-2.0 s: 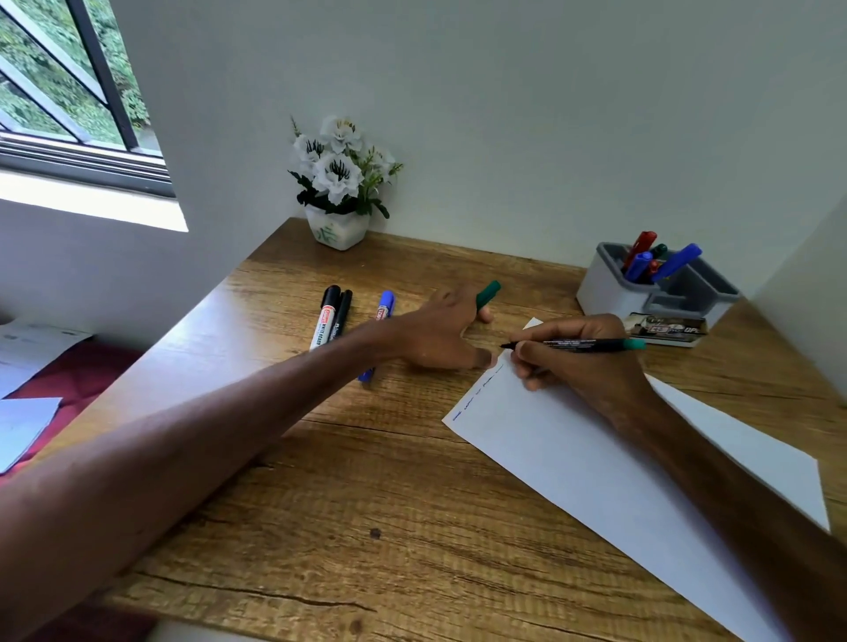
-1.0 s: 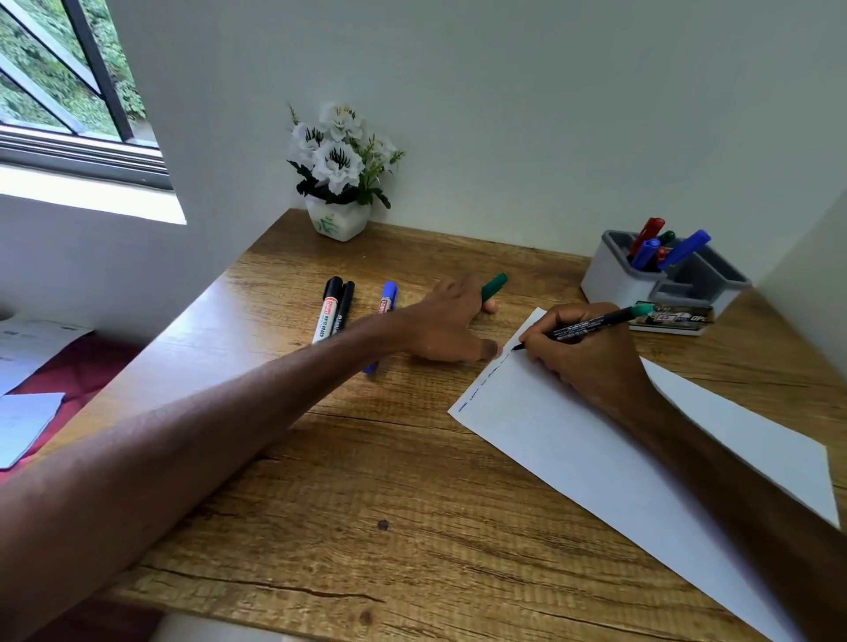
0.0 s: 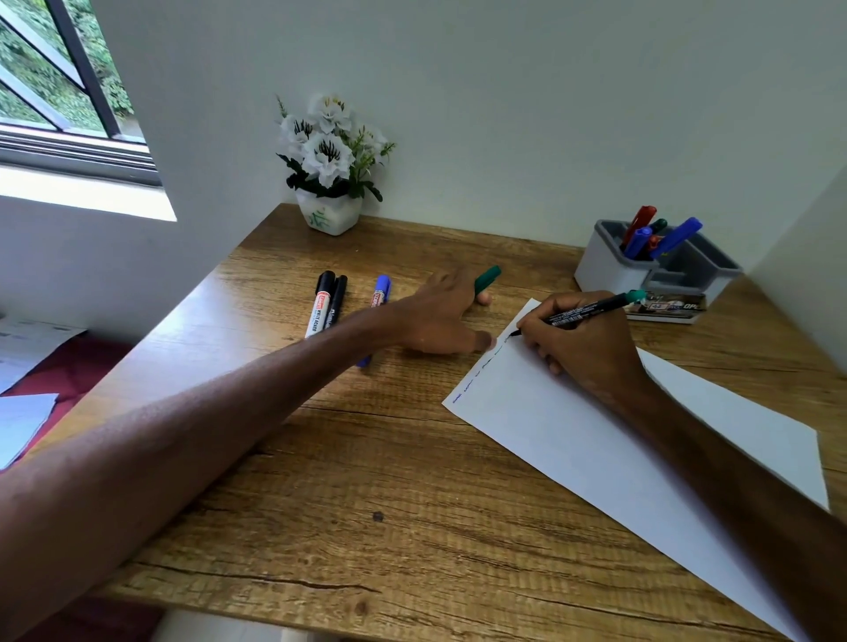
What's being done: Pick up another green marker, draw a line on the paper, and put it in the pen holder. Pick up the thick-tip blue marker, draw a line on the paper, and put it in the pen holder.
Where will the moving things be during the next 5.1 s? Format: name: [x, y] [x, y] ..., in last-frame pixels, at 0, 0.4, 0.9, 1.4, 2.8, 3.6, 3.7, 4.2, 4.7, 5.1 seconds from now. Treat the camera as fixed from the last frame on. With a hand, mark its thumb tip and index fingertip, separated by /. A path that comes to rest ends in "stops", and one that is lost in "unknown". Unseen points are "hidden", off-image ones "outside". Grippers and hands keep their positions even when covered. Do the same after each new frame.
green marker with black barrel: [580, 314] [597, 303] [590, 296] [578, 294] [766, 186] [742, 249] stops
green marker cap: [487, 278] [488, 282] [493, 290] [510, 296] [828, 140] [759, 226] [763, 227] [757, 232] stops
blue marker cap: [383, 283] [383, 283] [383, 283] [383, 283] [383, 283] [383, 283] [383, 283] [383, 283] [383, 283] [410, 290]
left hand: [494, 337]/[485, 296] [496, 337]/[485, 305] [493, 325]/[481, 308] [509, 305]/[500, 313] [540, 347]/[557, 320] [544, 348]/[561, 335] [544, 347]/[561, 334] [528, 334]/[544, 325] [396, 254]/[408, 257] [380, 223]/[390, 224]
right hand: [527, 320]/[522, 329] [542, 303]/[536, 304] [547, 290]/[534, 282] [539, 293]/[533, 292] [748, 193]/outside [742, 241]/[768, 208] [739, 242]/[775, 207] [613, 244]/[612, 227] [476, 336]/[467, 325] [390, 320]/[350, 299]

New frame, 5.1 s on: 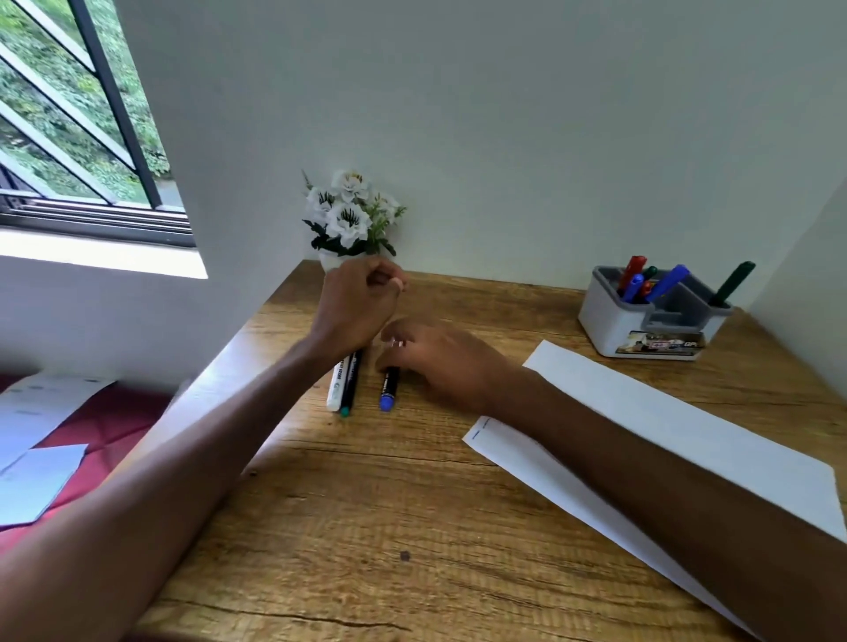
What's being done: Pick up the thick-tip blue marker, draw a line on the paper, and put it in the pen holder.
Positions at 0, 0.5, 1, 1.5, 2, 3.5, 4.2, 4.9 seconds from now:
thick-tip blue marker: [392, 373] [515, 312] [564, 344] [573, 349] [547, 345] [584, 332] [594, 352] [582, 349]
blue marker cap: [426, 338] [461, 346] [499, 353] [512, 361] [491, 333] [475, 295] [509, 371] [503, 366]
left hand: [396, 279]/[404, 279] [478, 323]/[500, 328] [518, 366]/[523, 343] [519, 369]/[529, 353] [490, 340]/[502, 318] [480, 308]/[479, 301] [513, 384]/[515, 367] [507, 378]/[504, 364]
right hand: [407, 366]/[370, 348] [515, 325]/[514, 305] [534, 343]/[523, 346] [544, 345]/[526, 350] [564, 347]/[553, 333] [576, 355]/[553, 315] [558, 345]/[550, 344] [545, 360]/[540, 362]

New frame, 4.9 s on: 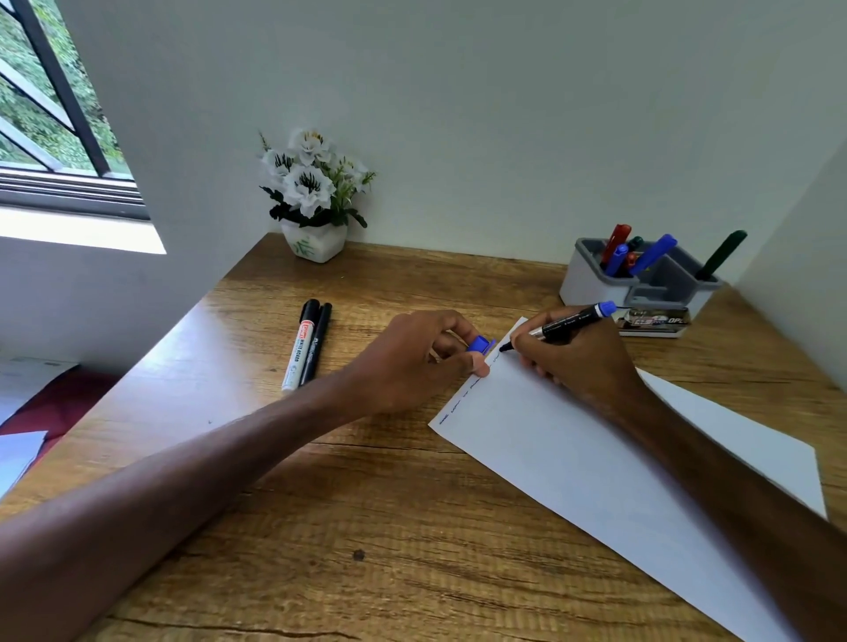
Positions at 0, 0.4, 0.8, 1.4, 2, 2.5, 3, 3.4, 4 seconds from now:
thick-tip blue marker: [561, 327] [561, 326] [562, 323] [560, 325] [569, 318] [576, 303] [556, 318] [543, 319] [541, 328]
blue marker cap: [478, 345] [479, 345] [479, 346] [479, 346] [479, 345] [462, 322] [465, 322] [474, 326] [476, 341]
left hand: [480, 358]/[478, 344] [480, 359]/[476, 344] [480, 361]/[476, 345] [480, 360]/[476, 343] [480, 359]/[476, 343] [466, 333]/[465, 314] [468, 335]/[474, 310] [471, 333]/[479, 303] [483, 347]/[496, 325]
right hand: [522, 339]/[517, 341] [523, 336]/[519, 339] [525, 332]/[523, 337] [522, 333]/[520, 339] [529, 324]/[528, 330] [553, 297]/[533, 290] [536, 316]/[522, 310] [530, 317]/[520, 314] [527, 330]/[519, 326]

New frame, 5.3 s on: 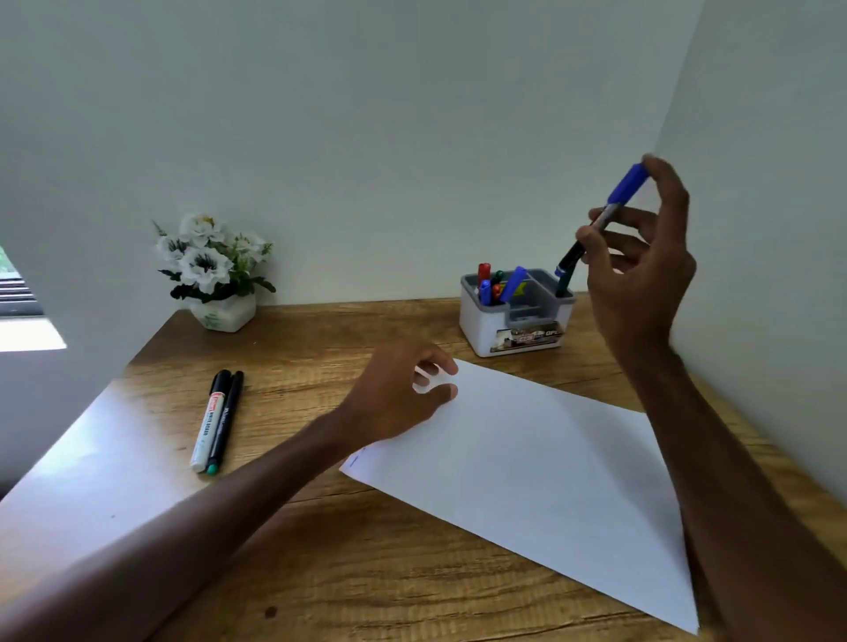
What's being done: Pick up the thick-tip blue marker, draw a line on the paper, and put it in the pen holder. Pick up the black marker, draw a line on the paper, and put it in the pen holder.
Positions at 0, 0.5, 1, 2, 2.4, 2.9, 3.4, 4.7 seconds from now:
thick-tip blue marker: [600, 222] [593, 252] [565, 278] [539, 276] stops
slim black marker with green end: [225, 421] [225, 421] [225, 421] [225, 421] [225, 421] [275, 416] [356, 334] [445, 309]
blue marker cap: [627, 184] [608, 229] [569, 264] [538, 260] stops
slim black marker cap: [236, 387] [236, 387] [236, 387] hidden hidden hidden [302, 347] [400, 367]
left hand: [455, 388]/[454, 368] [456, 399]/[459, 392] [456, 399]/[458, 392] [278, 330]/[285, 324] [234, 326]/[241, 320] [271, 342]/[279, 336] [318, 353]/[329, 333] [392, 368]/[397, 371]
right hand: [589, 225]/[654, 166] [584, 259]/[625, 213] [562, 275]/[580, 251] [329, 410]/[300, 408] [257, 418]/[209, 403] [293, 405]/[269, 400] [358, 344]/[357, 326] [434, 332]/[416, 316]

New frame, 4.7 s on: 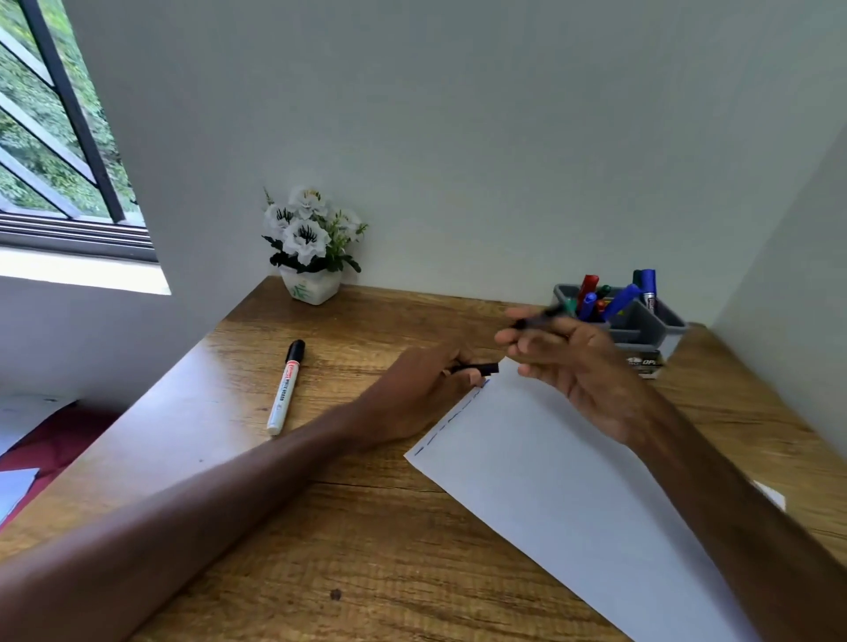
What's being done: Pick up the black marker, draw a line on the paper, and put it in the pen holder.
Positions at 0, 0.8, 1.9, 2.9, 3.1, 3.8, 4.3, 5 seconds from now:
slim black marker with green end: [543, 318] [558, 358] [551, 359] [554, 356] [554, 355] [567, 343] [549, 348] [520, 353]
slim black marker cap: [479, 369] [474, 363] [475, 363] [475, 363] [475, 364] [459, 346] [455, 348] [456, 358]
left hand: [474, 370]/[477, 373] [468, 367]/[469, 373] [468, 369]/[470, 376] [471, 370]/[471, 374] [470, 369]/[471, 374] [460, 353]/[464, 357] [450, 353]/[456, 347] [466, 360]/[477, 348]
right hand: [526, 340]/[509, 321] [510, 360]/[506, 369] [505, 365]/[500, 368] [511, 361]/[506, 367] [512, 361]/[507, 367] [524, 334]/[517, 324] [509, 339]/[501, 332] [498, 352]/[499, 351]

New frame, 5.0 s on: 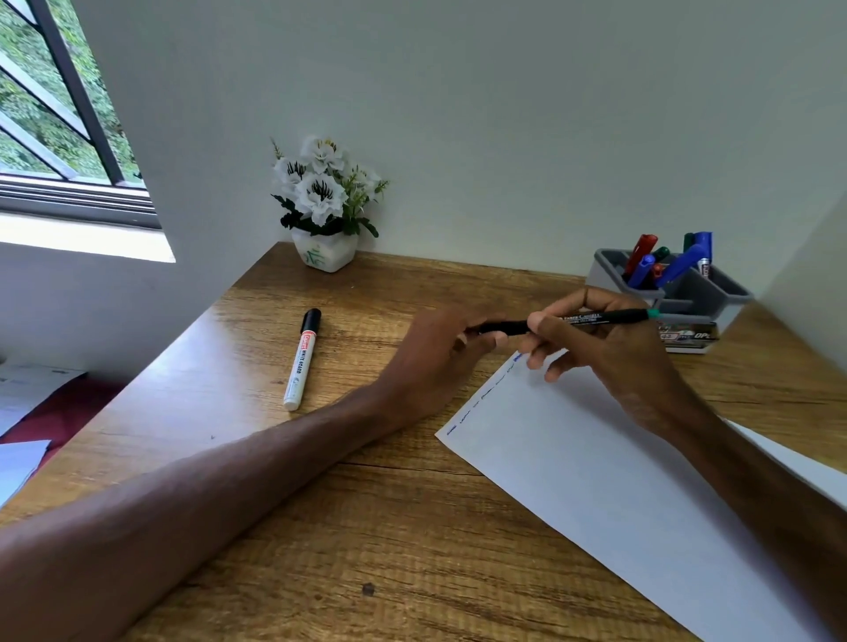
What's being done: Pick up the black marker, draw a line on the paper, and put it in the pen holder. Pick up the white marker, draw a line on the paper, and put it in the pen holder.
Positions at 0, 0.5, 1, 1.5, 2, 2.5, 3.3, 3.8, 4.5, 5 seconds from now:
slim black marker with green end: [566, 322] [565, 310] [598, 304] [832, 214] [729, 259] [711, 258] stops
white marker with black cap: [302, 359] [302, 359] [302, 359] [302, 359] [302, 359] [302, 359] [302, 359] [329, 360] [531, 332] [549, 340]
slim black marker cap: [492, 327] [496, 321] [578, 258] outside [735, 237] [710, 243] stops
left hand: [502, 330]/[513, 317] [514, 327]/[521, 318] [597, 256]/[582, 251] [567, 341]/[564, 324] [567, 345]/[558, 326] [561, 346]/[555, 326] [423, 305]/[427, 299] [353, 337]/[320, 341] [476, 312]/[472, 299] [494, 323]/[503, 304]
right hand: [541, 320]/[539, 320] [542, 307]/[545, 313] [593, 306]/[596, 280] [828, 217]/outside [717, 267]/[760, 205] [691, 270]/[732, 219] [501, 344]/[486, 336] [480, 363]/[464, 367] [518, 312]/[534, 347] [508, 326]/[498, 327]

